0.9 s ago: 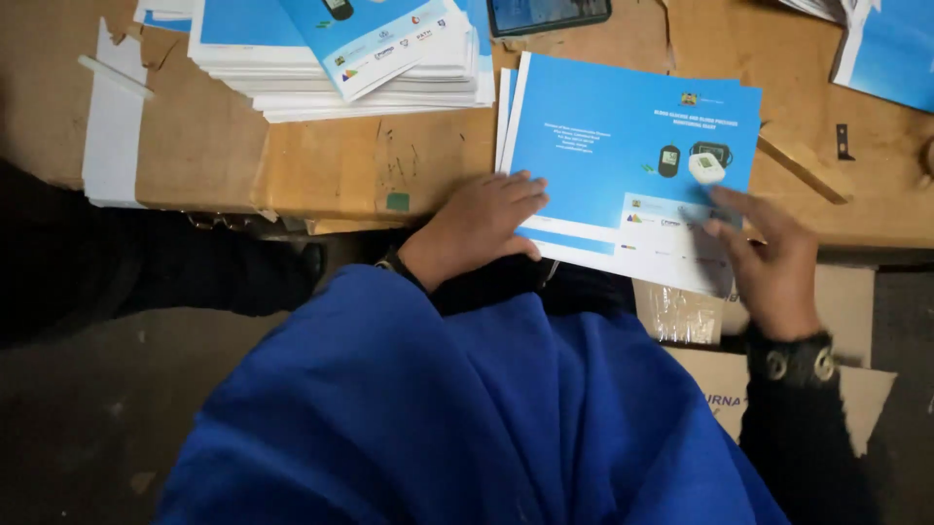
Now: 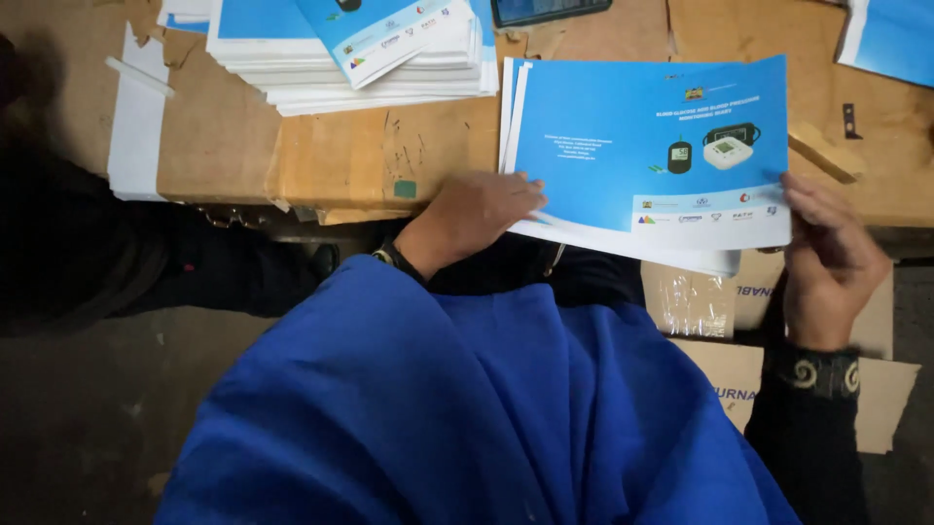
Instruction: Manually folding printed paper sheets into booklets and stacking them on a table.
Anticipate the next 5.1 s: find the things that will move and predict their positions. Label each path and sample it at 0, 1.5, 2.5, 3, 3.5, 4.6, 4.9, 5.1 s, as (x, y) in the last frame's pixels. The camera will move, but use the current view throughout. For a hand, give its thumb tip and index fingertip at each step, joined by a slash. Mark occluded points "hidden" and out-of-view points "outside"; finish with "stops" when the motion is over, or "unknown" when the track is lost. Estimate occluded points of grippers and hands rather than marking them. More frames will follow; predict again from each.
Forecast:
blue printed booklet sheets: (649, 155) (643, 90) (646, 190) (643, 215) (647, 227) (628, 221) (602, 195) (587, 172)
left hand: (536, 215)/(543, 204) (576, 159)/(555, 124) (587, 236)/(590, 145) (611, 221)/(592, 217) (571, 182)/(563, 163) (544, 187)/(529, 175) (520, 119)/(518, 131) (520, 114)/(529, 102)
right hand: (785, 220)/(793, 199) (649, 190)/(679, 162) (662, 207)/(688, 176) (618, 241)/(661, 190) (683, 215)/(699, 216) (685, 184)/(702, 166) (642, 148)/(659, 110) (602, 141)/(612, 77)

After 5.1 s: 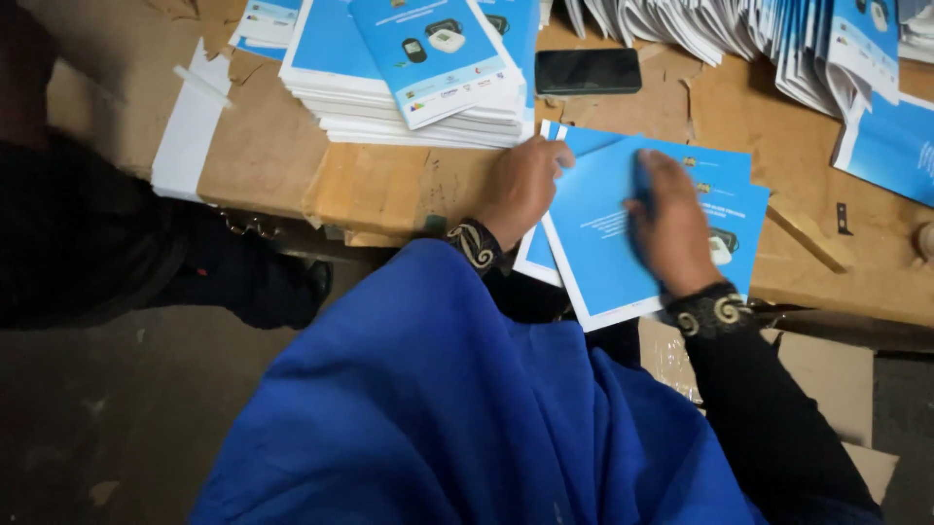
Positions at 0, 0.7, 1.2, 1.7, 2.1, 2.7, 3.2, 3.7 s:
flat wooden folding stick: (807, 233) (807, 233) (810, 237) (722, 238) (651, 178) (663, 208) (734, 270) (660, 138)
left hand: (553, 171)/(563, 162) (591, 216)/(568, 215) (606, 248)/(591, 180) (603, 248)/(590, 176) (600, 245)/(590, 175) (604, 248)/(593, 181) (600, 242)/(591, 187) (592, 238)/(585, 185)
right hand: (627, 205)/(644, 153) (630, 214)/(654, 156) (791, 240)/(810, 218) (760, 270)/(729, 234) (648, 185)/(652, 175) (667, 208)/(658, 203) (738, 276)/(722, 257) (672, 145)/(665, 127)

